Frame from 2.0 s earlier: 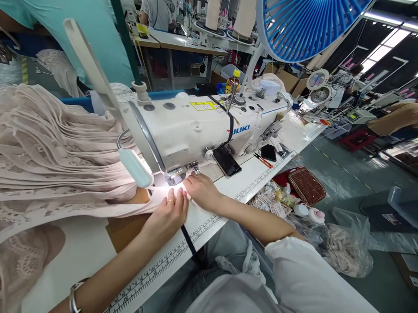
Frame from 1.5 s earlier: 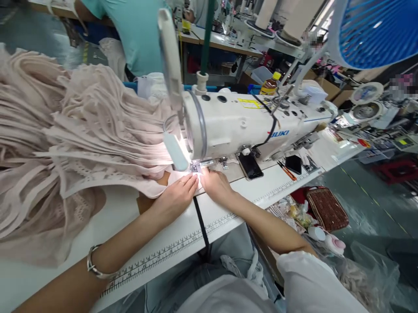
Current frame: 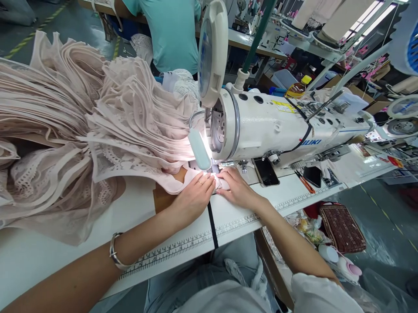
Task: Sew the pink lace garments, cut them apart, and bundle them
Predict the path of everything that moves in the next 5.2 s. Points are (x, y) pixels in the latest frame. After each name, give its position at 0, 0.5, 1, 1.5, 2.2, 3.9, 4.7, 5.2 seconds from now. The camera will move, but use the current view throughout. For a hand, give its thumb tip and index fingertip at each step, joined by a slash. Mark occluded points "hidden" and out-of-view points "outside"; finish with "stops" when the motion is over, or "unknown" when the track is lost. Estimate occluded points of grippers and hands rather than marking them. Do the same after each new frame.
left hand: (207, 189)/(215, 182) (204, 185)/(207, 185) (208, 188)/(214, 183) (209, 186)/(215, 177) (207, 185)/(215, 175) unknown
right hand: (216, 187)/(215, 178) (218, 180)/(212, 175) (221, 177)/(211, 173) (223, 176)/(211, 170) (223, 176)/(212, 173) (212, 179)/(212, 173) (221, 178)/(212, 174) (215, 181)/(216, 185)

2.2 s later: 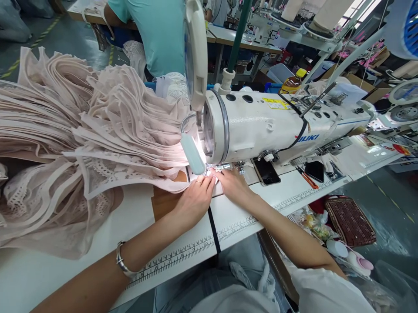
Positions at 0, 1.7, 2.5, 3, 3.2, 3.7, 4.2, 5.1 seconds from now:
right hand: (222, 178)/(211, 175) (211, 182)/(211, 176) (220, 180)/(211, 176) (214, 183)/(215, 187) (215, 179)/(216, 188) (221, 182)/(214, 183) (223, 181)/(211, 185) (219, 182)/(209, 180)

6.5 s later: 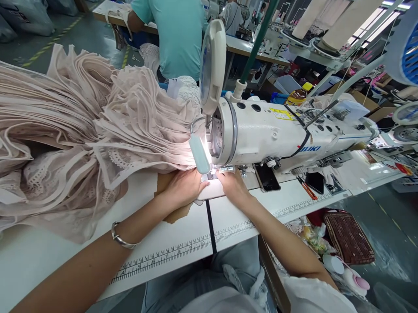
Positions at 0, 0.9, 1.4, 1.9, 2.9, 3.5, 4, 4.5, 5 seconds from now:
pink lace garment: (134, 165) (135, 165) (133, 163) (132, 162) hidden (101, 150) (100, 164) (96, 164) (80, 172)
orange thread snips: (307, 189) (307, 189) (307, 189) (307, 189) (307, 187) (298, 199) (196, 193) (204, 191) (295, 184)
right hand: (223, 179)/(215, 180) (226, 181)/(214, 173) (224, 181)/(213, 172) (221, 180)/(212, 173) (307, 192)/(302, 189) (302, 198)/(295, 195) (195, 195)/(200, 192) (201, 194)/(204, 191) (296, 187)/(296, 186)

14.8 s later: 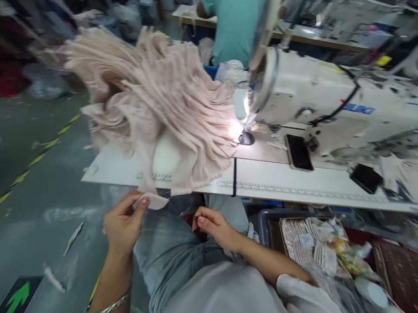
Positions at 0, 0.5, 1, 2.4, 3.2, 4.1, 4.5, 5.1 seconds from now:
orange thread snips: (197, 223) (171, 221) (196, 208) (199, 206) (211, 208) (210, 204) stops
left hand: (146, 199)/(146, 201) (145, 211)/(148, 212) (177, 201)/(185, 201) (190, 195)/(198, 187) (201, 189)/(204, 188) (196, 194)/(197, 197) (199, 189)/(202, 182) (193, 191)/(194, 192)
right hand: (197, 219)/(194, 230) (169, 219)/(176, 231) (195, 207)/(195, 216) (200, 206)/(201, 219) (212, 202)/(209, 215) (210, 198)/(207, 210) stops

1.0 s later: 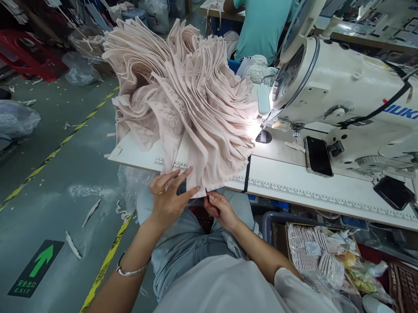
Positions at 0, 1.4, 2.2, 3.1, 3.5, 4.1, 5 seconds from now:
pink lace garment: (170, 143) (168, 148) (171, 148) (169, 146) (168, 146) (167, 145) (159, 148)
orange thread snips: (208, 197) (213, 196) (224, 199) (223, 195) (219, 191) (221, 192) (208, 195)
stack of pink lace garments: (210, 113) (206, 109) (205, 110) (205, 109) (204, 106) (203, 107) (201, 111)
left hand: (192, 188)/(200, 189) (205, 184)/(214, 178) (216, 179)/(219, 179) (211, 183)/(211, 187) (214, 179)/(217, 173) (208, 180)/(209, 182) (200, 184)/(201, 187)
right hand: (209, 196)/(207, 205) (214, 195)/(213, 208) (226, 193)/(221, 205) (224, 189)/(220, 200) (221, 190)/(218, 203) (223, 189)/(220, 201) (211, 192)/(210, 203)

